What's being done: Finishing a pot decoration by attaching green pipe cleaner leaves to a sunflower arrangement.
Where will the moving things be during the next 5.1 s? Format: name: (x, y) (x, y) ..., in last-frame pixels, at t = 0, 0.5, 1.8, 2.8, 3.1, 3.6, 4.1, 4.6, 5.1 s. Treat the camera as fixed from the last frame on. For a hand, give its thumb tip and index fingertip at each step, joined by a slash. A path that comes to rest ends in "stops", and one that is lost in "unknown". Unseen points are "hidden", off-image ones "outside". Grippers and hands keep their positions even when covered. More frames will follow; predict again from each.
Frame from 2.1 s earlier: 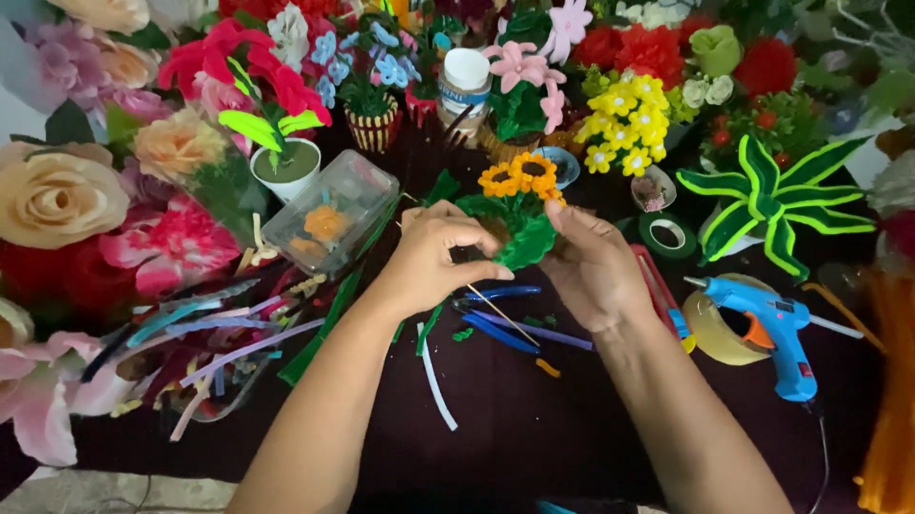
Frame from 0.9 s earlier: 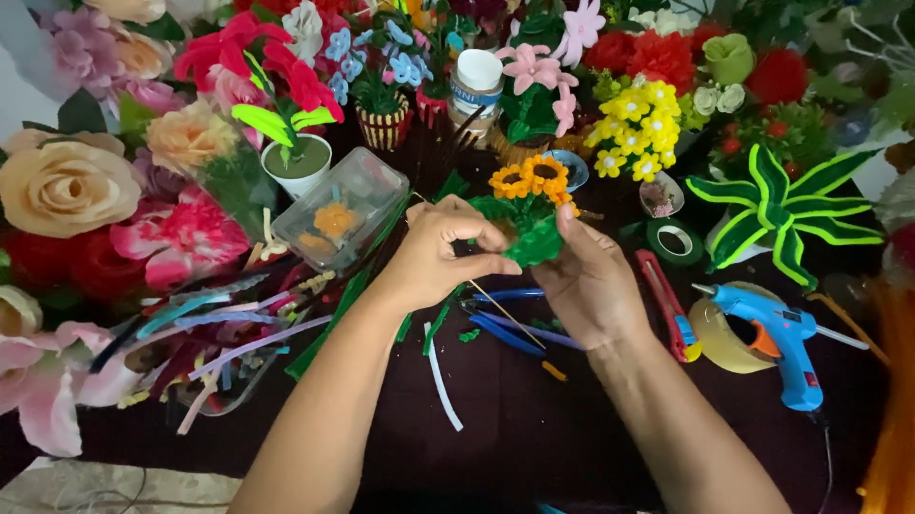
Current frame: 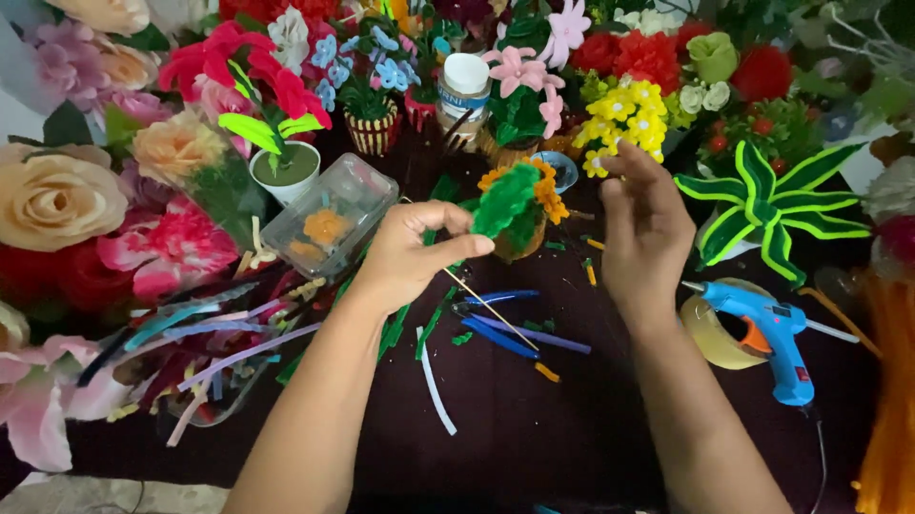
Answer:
green pipe cleaner leaf: (505, 201) (506, 195) (467, 189) (385, 168) (416, 181) (445, 194) (449, 195) (425, 184) (406, 158)
blue-handled pliers: (492, 316) (492, 316) (492, 316) (486, 278) (497, 249) (502, 238) (508, 241) (478, 272) (445, 326)
left hand: (489, 245)/(480, 240) (504, 242)/(491, 242) (493, 223)/(486, 227) (408, 166)/(400, 188) (439, 182)/(431, 203) (482, 203)/(472, 211) (487, 206)/(476, 210) (459, 195)/(444, 209) (442, 194)/(437, 207)
right hand: (610, 181)/(622, 144) (546, 199)/(576, 145) (491, 242)/(496, 243) (497, 270)/(464, 274) (492, 252)/(494, 240) (495, 245)/(489, 238) (497, 247)/(498, 244) (475, 259)/(458, 272) (433, 349)/(463, 298)

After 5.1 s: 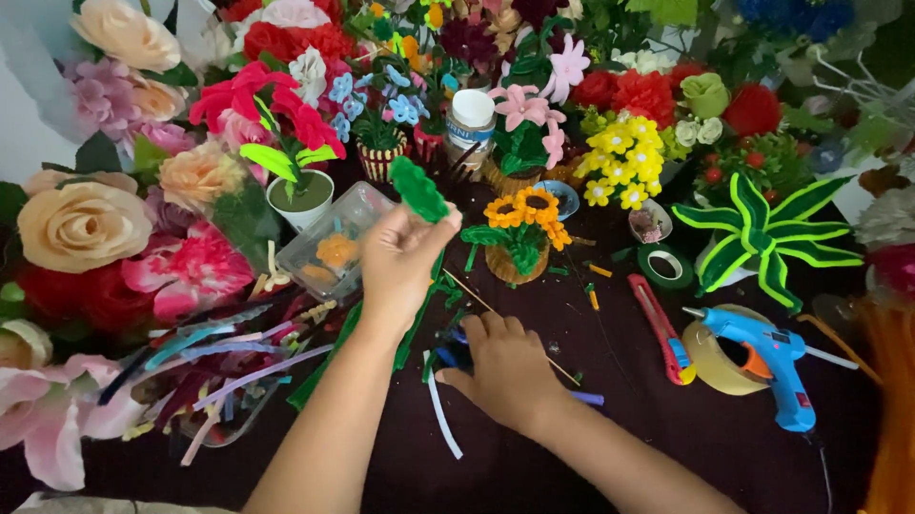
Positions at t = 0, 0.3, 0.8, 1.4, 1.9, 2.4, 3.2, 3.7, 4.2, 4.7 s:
green pipe cleaner leaf: (419, 190) (518, 246) (619, 223) (612, 242) (603, 231) (559, 237) (546, 251) (556, 253) (553, 247) (569, 248)
potted pipe cleaner sunflowers: (520, 233) (520, 233) (520, 233) (527, 231) (522, 211) (510, 215) (507, 223) (496, 221) (489, 223) (503, 237)
blue-handled pliers: (452, 350) (475, 366) stops
left hand: (453, 223)/(447, 235) (523, 290)/(509, 277) (506, 287)/(499, 283) (542, 285)/(488, 245) (538, 264)/(501, 227) (528, 294)/(487, 234) (529, 297)/(505, 226) (528, 283)/(487, 212) (534, 279)/(484, 213) (529, 294)/(489, 235)
right hand: (440, 373)/(469, 322) (540, 245)/(530, 226) (643, 204)/(644, 190) (607, 247)/(615, 228) (606, 234)/(610, 218) (578, 239)/(571, 229) (570, 253)/(545, 252) (558, 257)/(540, 251) (545, 251)/(539, 227) (543, 248)/(537, 230)

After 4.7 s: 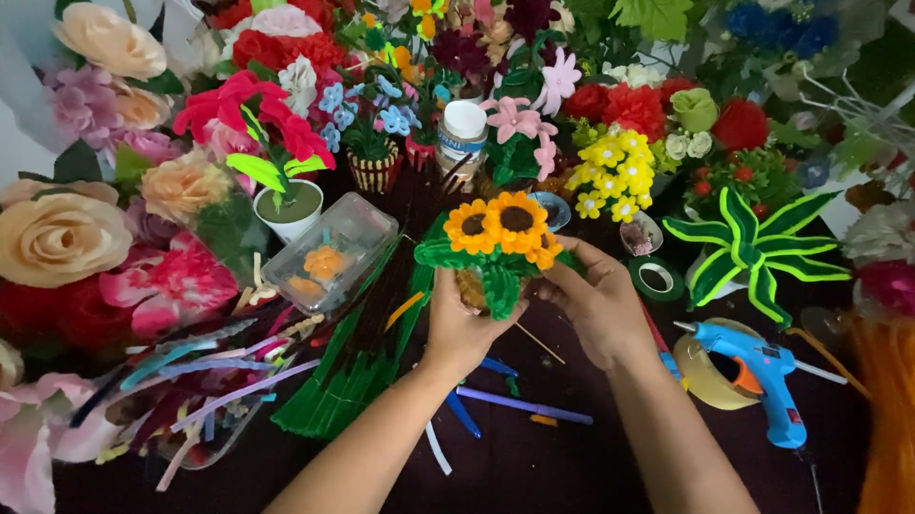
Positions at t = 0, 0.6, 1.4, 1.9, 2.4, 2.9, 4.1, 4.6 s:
green pipe cleaner leaf: (562, 261) (572, 272) (565, 279) (560, 263) (563, 266) (561, 274) (595, 216) (556, 242)
potted pipe cleaner sunflowers: (495, 253) (500, 264) (499, 250) (499, 244) (499, 245) (485, 239) (506, 244) (510, 240)
left hand: (521, 307)/(481, 247) (523, 307)/(487, 245) (524, 313)/(485, 251) (525, 318)/(491, 245) (515, 316)/(489, 242) (492, 321)/(473, 237) (518, 297)/(482, 248) (512, 318)/(487, 300)
right hand: (535, 262)/(529, 242) (541, 270)/(533, 256) (521, 280)/(525, 251) (564, 275)/(539, 268) (565, 277)/(537, 272) (585, 277)/(574, 294) (610, 232)/(612, 223) (564, 246)/(568, 237)

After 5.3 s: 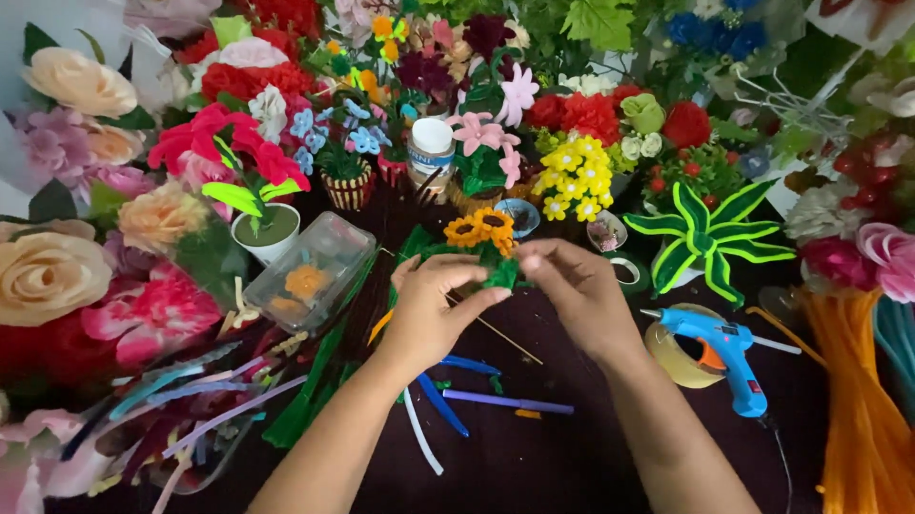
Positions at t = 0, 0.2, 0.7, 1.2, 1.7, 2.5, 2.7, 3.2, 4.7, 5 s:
green pipe cleaner leaf: (503, 274) (495, 289) (491, 294) (476, 293) (458, 303) (464, 305) (464, 291) (502, 312) (440, 259) (440, 259)
blue hot glue gun: (718, 341) (718, 341) (718, 341) (718, 341) (718, 341) (718, 341) (718, 341) (718, 341) (547, 293) (536, 287)
left hand: (509, 294)/(492, 282) (504, 308)/(490, 296) (497, 319)/(485, 274) (461, 286)/(462, 287) (468, 270)/(463, 287) (456, 275)/(447, 294) (428, 255)/(438, 236) (489, 318)/(499, 311) (439, 267)/(440, 252) (437, 267)/(440, 250)
right hand: (524, 257)/(512, 248) (502, 272)/(501, 284) (525, 270)/(514, 284) (499, 299)/(489, 300) (460, 341)/(451, 320) (469, 331)/(457, 328) (491, 309)/(475, 318) (609, 311)/(603, 292) (538, 323)/(541, 293) (530, 317)/(533, 283)

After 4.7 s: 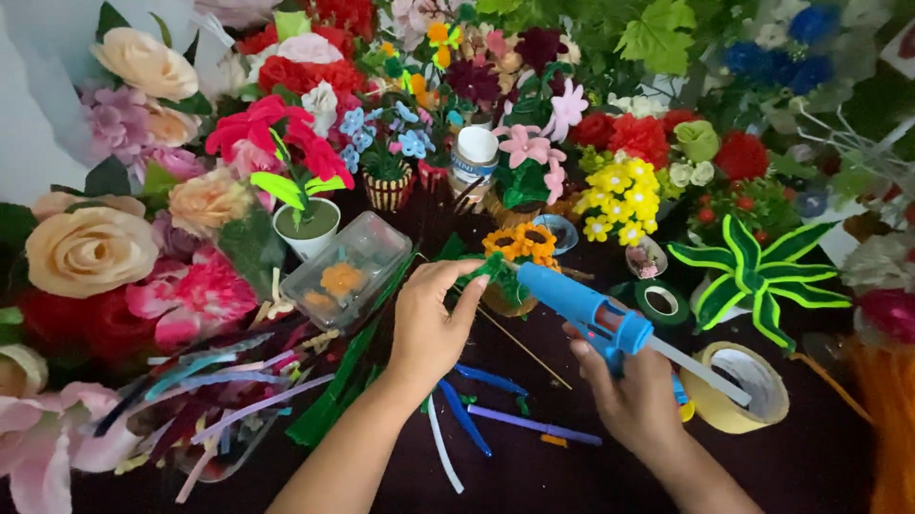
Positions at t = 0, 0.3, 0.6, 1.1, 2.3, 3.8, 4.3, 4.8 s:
blue hot glue gun: (593, 317) (584, 310) (585, 311) (584, 312) (587, 312) (616, 299) (825, 381) (761, 379)
right hand: (578, 347)/(581, 315) (571, 340)/(576, 305) (571, 341)/(582, 303) (570, 342)/(582, 311) (572, 339)/(581, 302) (600, 333)/(591, 334) (820, 411)/(822, 412) (770, 396)/(785, 403)

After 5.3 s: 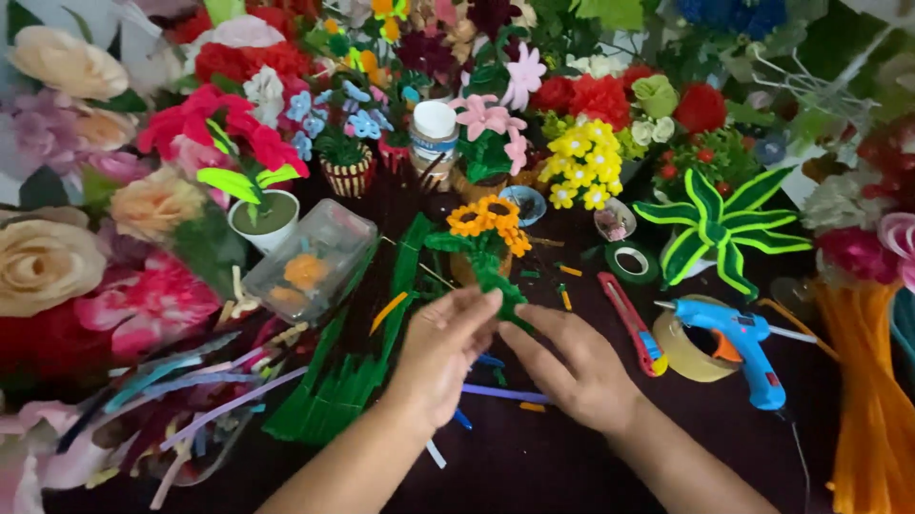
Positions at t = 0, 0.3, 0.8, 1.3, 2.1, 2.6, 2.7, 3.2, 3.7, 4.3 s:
green pipe cleaner leaf: (505, 298) (558, 277) (555, 283) (551, 303) (554, 306) (542, 334) (540, 342) (555, 351) (534, 361) (534, 349)
potted pipe cleaner sunflowers: (483, 240) (483, 240) (481, 241) (477, 245) (485, 299) (477, 322) (475, 328) (489, 334) (476, 336) (476, 326)
left hand: (494, 304)/(487, 302) (522, 348)/(510, 321) (511, 291)/(451, 249) (495, 288)/(476, 262) (443, 342)/(483, 291) (480, 362)/(491, 308) (480, 368)/(504, 319) (479, 381)/(499, 330) (491, 358)/(500, 331) (480, 341)/(470, 319)
right hand: (527, 356)/(510, 322) (578, 293)/(586, 292) (577, 282)/(578, 280) (561, 297)/(556, 283) (570, 299)/(560, 291) (556, 322)/(543, 315) (554, 329)/(543, 329) (572, 337)/(557, 331) (550, 346)/(531, 339) (552, 348)/(561, 353)

